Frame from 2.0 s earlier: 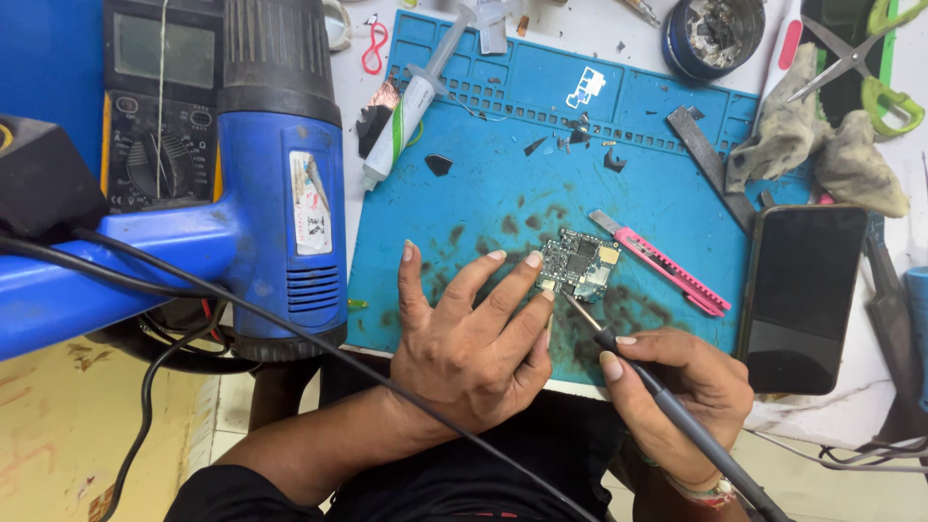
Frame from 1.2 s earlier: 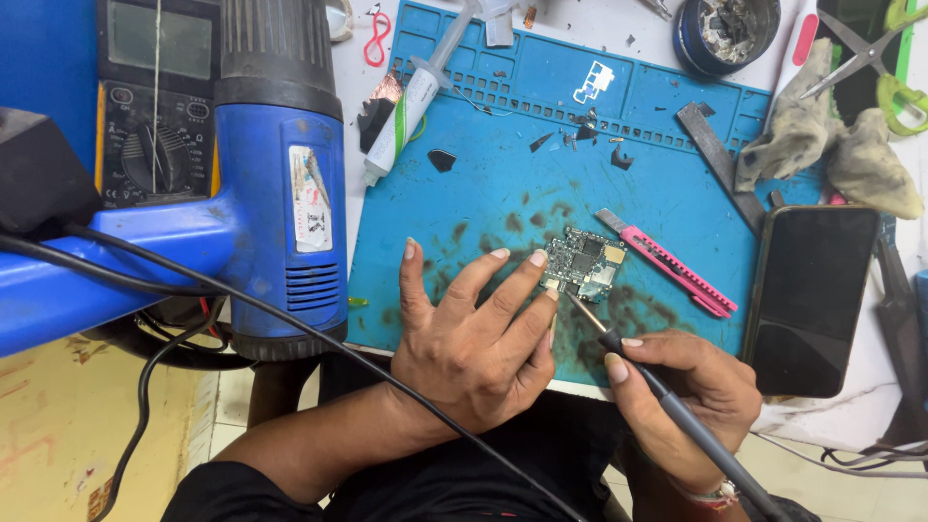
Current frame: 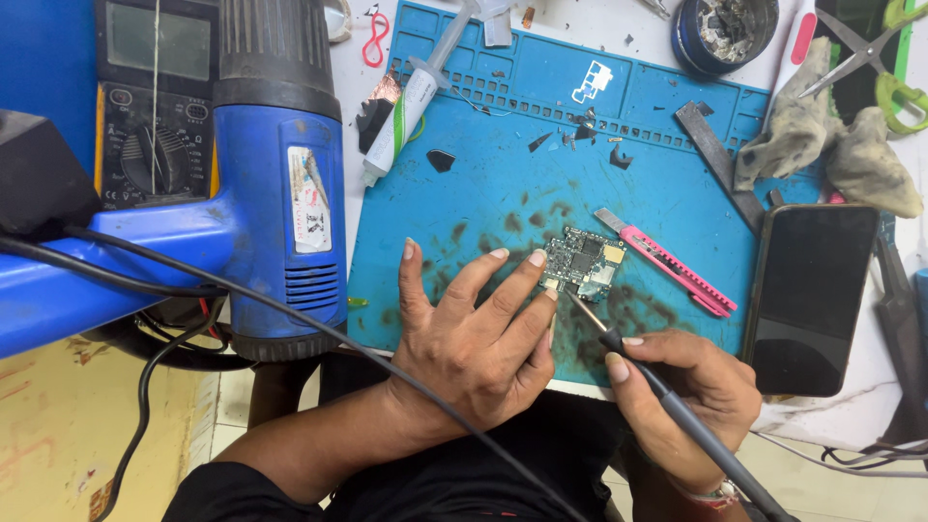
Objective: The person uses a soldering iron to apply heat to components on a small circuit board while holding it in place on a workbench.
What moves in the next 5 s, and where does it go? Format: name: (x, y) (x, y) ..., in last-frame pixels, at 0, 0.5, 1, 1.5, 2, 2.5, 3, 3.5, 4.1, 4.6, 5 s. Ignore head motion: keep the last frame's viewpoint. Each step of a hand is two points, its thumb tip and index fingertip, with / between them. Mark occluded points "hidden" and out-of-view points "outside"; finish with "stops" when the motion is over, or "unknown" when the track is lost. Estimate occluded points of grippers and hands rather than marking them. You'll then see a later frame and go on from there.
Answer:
grey-handled soldering iron: (676, 407) (674, 411) (671, 407) (672, 405) (676, 407) (679, 409) (673, 406) (670, 405) (691, 422) (722, 423) (701, 408)
small green circuit board: (581, 262) (582, 263) (582, 262) (582, 263) (583, 263) (584, 265) (583, 264) (582, 264) (590, 278) (564, 286) (560, 285)
left hand: (548, 331)/(544, 291) (547, 332)/(545, 291) (548, 333)/(546, 291) (548, 332)/(546, 293) (548, 332)/(546, 292) (548, 335)/(547, 292) (548, 334)/(547, 293) (549, 337)/(548, 295) (542, 332)/(585, 246) (542, 353)/(585, 268) (554, 332)/(552, 252)
right hand: (619, 358)/(634, 341) (617, 363)/(632, 345) (615, 361)/(629, 343) (615, 358)/(629, 341) (618, 357)/(633, 340) (624, 358)/(639, 342) (618, 357)/(638, 329) (615, 357)/(635, 331) (643, 362)/(662, 340) (681, 364)/(700, 347) (652, 355)/(674, 335)

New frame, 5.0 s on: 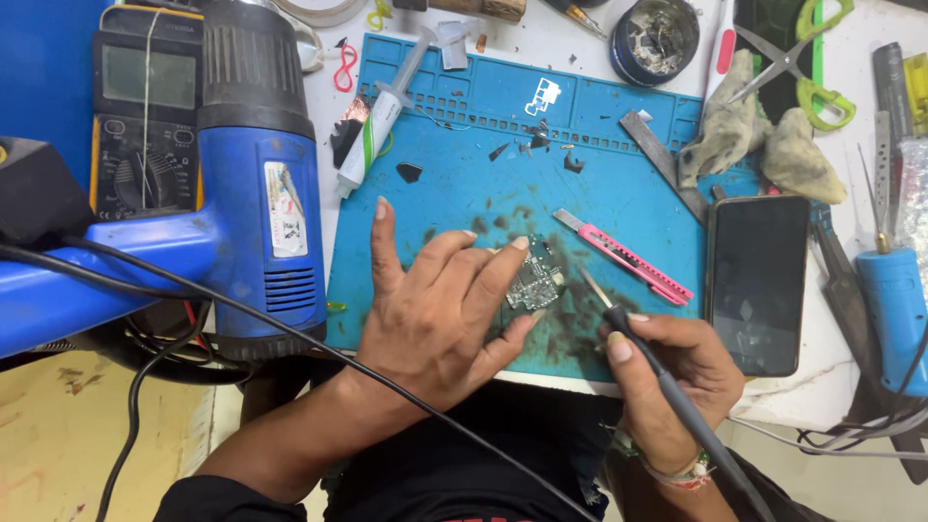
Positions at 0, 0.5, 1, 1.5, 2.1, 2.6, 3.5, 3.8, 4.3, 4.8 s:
grey-handled soldering iron: (668, 387) (644, 383) (645, 383) (649, 384) (650, 390) (650, 389) (651, 389) (681, 396) (769, 151) (777, 100)
left hand: (528, 323)/(520, 247) (528, 323)/(529, 286) (529, 323)/(528, 288) unknown
right hand: (621, 341)/(639, 322) (596, 335)/(612, 321) (597, 336)/(612, 322) (601, 334)/(618, 322) (604, 338)/(620, 321) (603, 338)/(620, 321) (607, 338)/(623, 320) (638, 337)/(647, 329) (693, 99)/(714, 93) (689, 55)/(701, 50)

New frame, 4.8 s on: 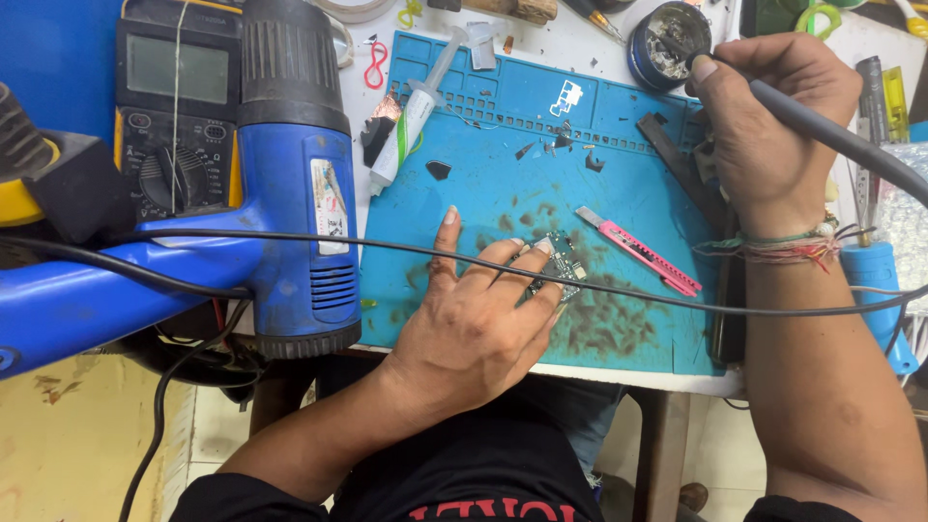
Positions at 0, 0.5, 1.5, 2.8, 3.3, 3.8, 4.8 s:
grey-handled soldering iron: (786, 109) (825, 197) (659, 375) (663, 372) (675, 372) (693, 384) (662, 386)
small green circuit board: (551, 268) (551, 265) (555, 261) (557, 259) (544, 263) (549, 260) (575, 269)
left hand: (554, 321)/(553, 288) (550, 320)/(552, 283) (553, 315)/(554, 279) (558, 314)/(558, 275) (531, 313)/(553, 238) (552, 308)/(549, 240) (530, 308)/(552, 261)
right hand: (707, 64)/(717, 60) (763, 167)/(780, 164) (613, 330)/(631, 316) (620, 323)/(639, 309) (629, 324)/(643, 310) (644, 331)/(659, 316) (608, 349)/(619, 334)

